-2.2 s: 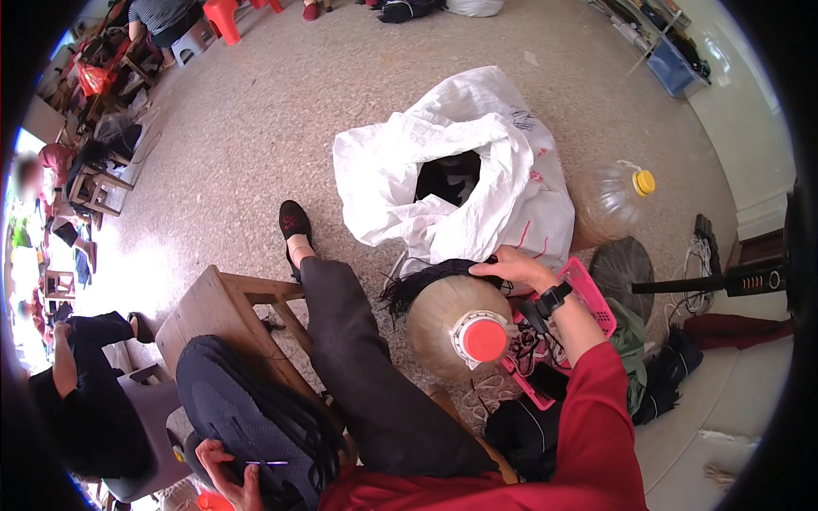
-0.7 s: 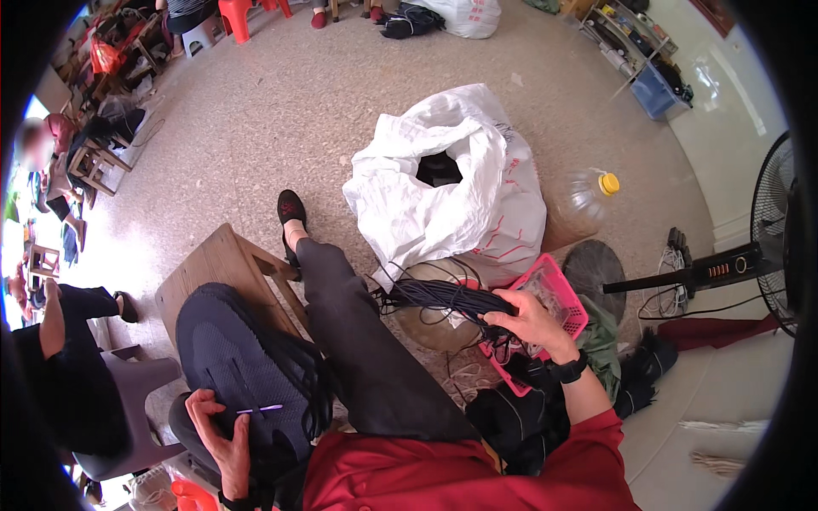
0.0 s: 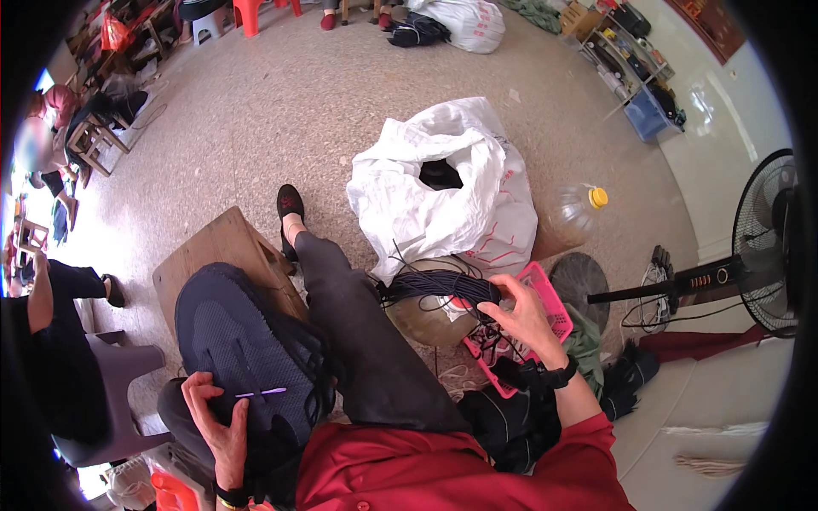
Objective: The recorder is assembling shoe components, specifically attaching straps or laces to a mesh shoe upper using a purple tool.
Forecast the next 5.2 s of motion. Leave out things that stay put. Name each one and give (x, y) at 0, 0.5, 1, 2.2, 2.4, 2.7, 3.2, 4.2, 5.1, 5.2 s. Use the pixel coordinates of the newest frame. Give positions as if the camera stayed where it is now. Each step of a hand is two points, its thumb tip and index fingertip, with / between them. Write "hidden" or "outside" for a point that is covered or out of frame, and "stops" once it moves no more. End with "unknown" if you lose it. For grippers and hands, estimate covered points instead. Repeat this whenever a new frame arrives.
single black cord: hidden hidden hidden (501, 297) (521, 299) (578, 250) (361, 356) (353, 409) (300, 402) (298, 399)
left hand: (242, 405)/(218, 395) (240, 403)/(218, 393) (227, 397)/(208, 385) (234, 396)/(210, 380) (238, 395)/(215, 383) (239, 394)/(216, 386) (252, 410)/(248, 408) (242, 392)/(252, 398) (283, 396)/(286, 400) (282, 397)/(284, 401)
right hand: (478, 306)/(490, 282) (480, 281)/(482, 263) (506, 298)/(505, 290) (526, 286)/(525, 286) (578, 278)/(576, 277) (608, 269)/(605, 268) (383, 340)/(377, 335) (449, 388)/(450, 384) (310, 403)/(304, 391) (312, 403)/(308, 396)

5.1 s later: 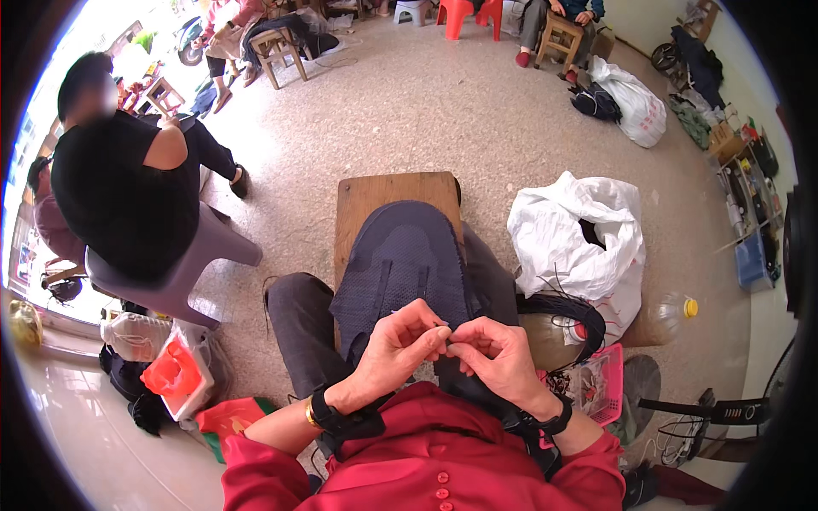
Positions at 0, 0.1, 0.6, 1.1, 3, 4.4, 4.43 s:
single black cord: (449, 341) (447, 339) (443, 351) (439, 338) (438, 317) stops
purple lacing needle: (441, 323) (441, 323) (441, 323) (441, 323) (440, 309) (440, 302) (440, 302)
left hand: (443, 329)/(440, 334) (440, 329)/(436, 334) (434, 349)/(426, 350) (428, 340)/(422, 333) (428, 315)/(428, 309) stops
right hand: (454, 347)/(453, 335) (453, 349)/(452, 342) (449, 358)/(452, 355) (449, 343)/(450, 338) (445, 314)/(450, 320) (442, 309)/(449, 304) (442, 308)/(449, 305)

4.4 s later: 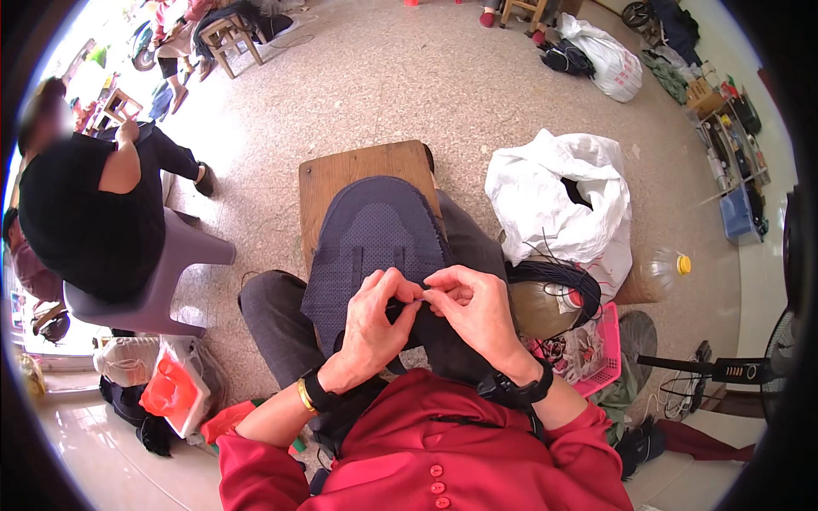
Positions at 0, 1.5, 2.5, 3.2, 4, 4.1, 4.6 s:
purple lacing needle: (423, 289) (379, 303) (365, 285) (370, 278) (371, 278) (372, 278) (362, 287)
left hand: (413, 304)/(410, 294) (372, 316)/(365, 310) (370, 326)/(372, 313) (369, 327)/(371, 316) (371, 328)/(371, 318) (371, 329)/(371, 319) (364, 334)/(364, 322)
right hand: (427, 291)/(433, 287) (405, 319)/(407, 289) (402, 321)/(403, 299) stops

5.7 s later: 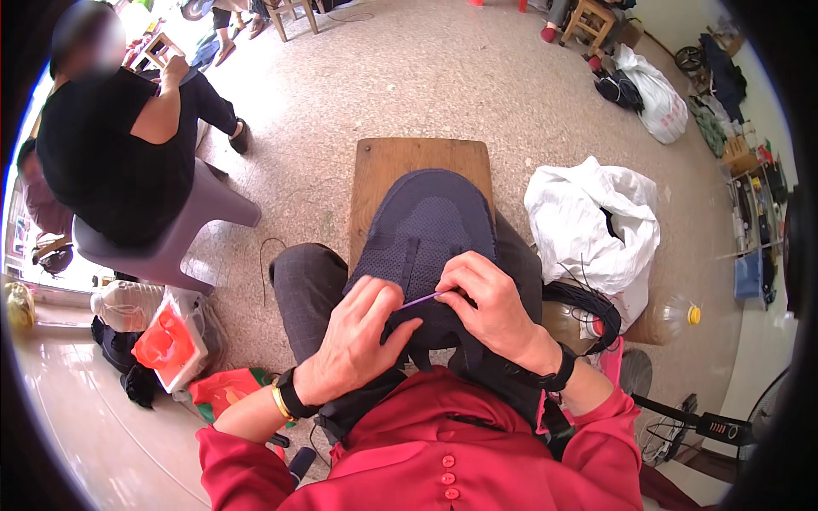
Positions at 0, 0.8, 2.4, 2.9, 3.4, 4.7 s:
purple lacing needle: (418, 300) (402, 269) (431, 309) (429, 308) (425, 305) (442, 301)
left hand: (416, 323)/(400, 306) (424, 365)/(439, 345) (400, 319)/(388, 311) (400, 319)/(388, 311) (400, 314)/(388, 304) (414, 312)/(421, 294)
right hand: (442, 299)/(449, 291) (418, 294)/(424, 286) (461, 320)/(458, 316) (455, 321)/(453, 319) (436, 310)/(437, 306) (433, 318)/(438, 287)

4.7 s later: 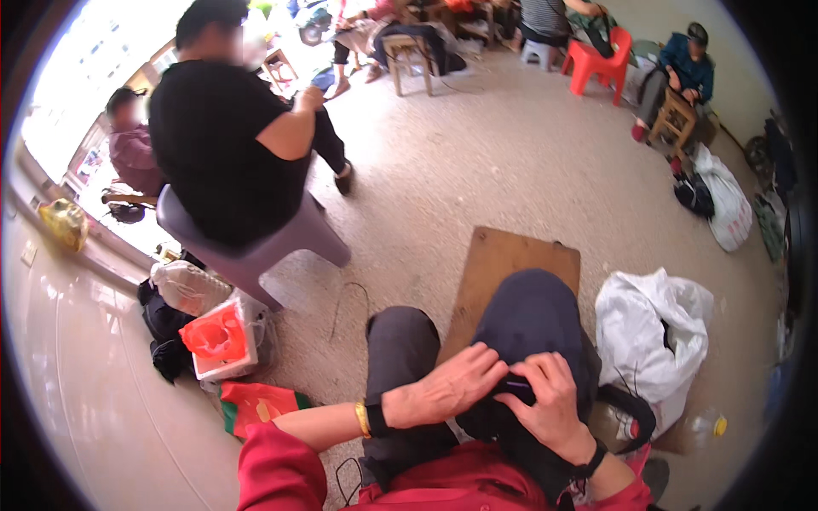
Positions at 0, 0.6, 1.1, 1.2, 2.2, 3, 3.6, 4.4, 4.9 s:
single black cord: hidden hidden hidden hidden (488, 393) (478, 384) (406, 354) (387, 354) (399, 363)
purple lacing needle: (514, 383) (488, 383) (501, 386) (498, 387) (472, 380) hidden hidden hidden (457, 404)
left hand: (486, 388)/(498, 374) (470, 386)/(470, 377) (475, 395)/(481, 384) (469, 394)/(479, 385) (470, 390)/(464, 379) (466, 384)/(461, 379) (318, 317)/(321, 297) (271, 305)/(266, 314) (481, 368)/(478, 379)
right hand: (502, 397)/(516, 372) (490, 401)/(503, 361) (487, 404)/(503, 366) (488, 405)/(501, 367) (488, 401)/(503, 365) (487, 400)/(503, 363) (511, 403)/(526, 373) (514, 404)/(525, 370) (495, 418)/(499, 399)

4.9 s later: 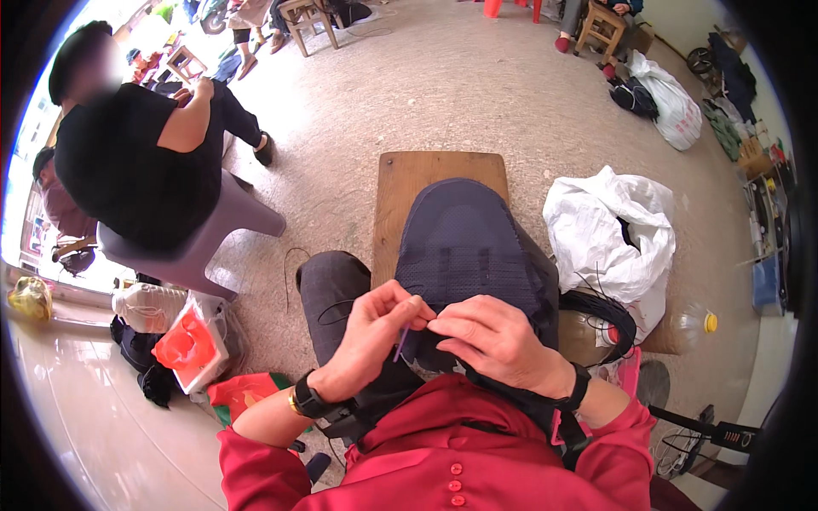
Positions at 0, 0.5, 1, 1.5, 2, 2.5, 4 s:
single black cord: (330, 310) (346, 308) (345, 309) (457, 304) (469, 306) (436, 307) (406, 308)
purple lacing needle: (401, 341) (461, 340) (487, 299) (442, 297) (445, 303) (391, 302) (332, 303)
left hand: (416, 297)/(416, 309) (426, 312)/(421, 321) (458, 322)/(449, 313) (415, 310)/(413, 301) (417, 309)/(419, 302) (365, 308)/(363, 299) (318, 314)/(311, 305)
right hand: (443, 348)/(439, 326) (461, 333)/(458, 324) (471, 310)/(469, 301) (501, 304)/(508, 285) (482, 322)/(498, 292) (488, 322)/(503, 298) (497, 312)/(503, 304)

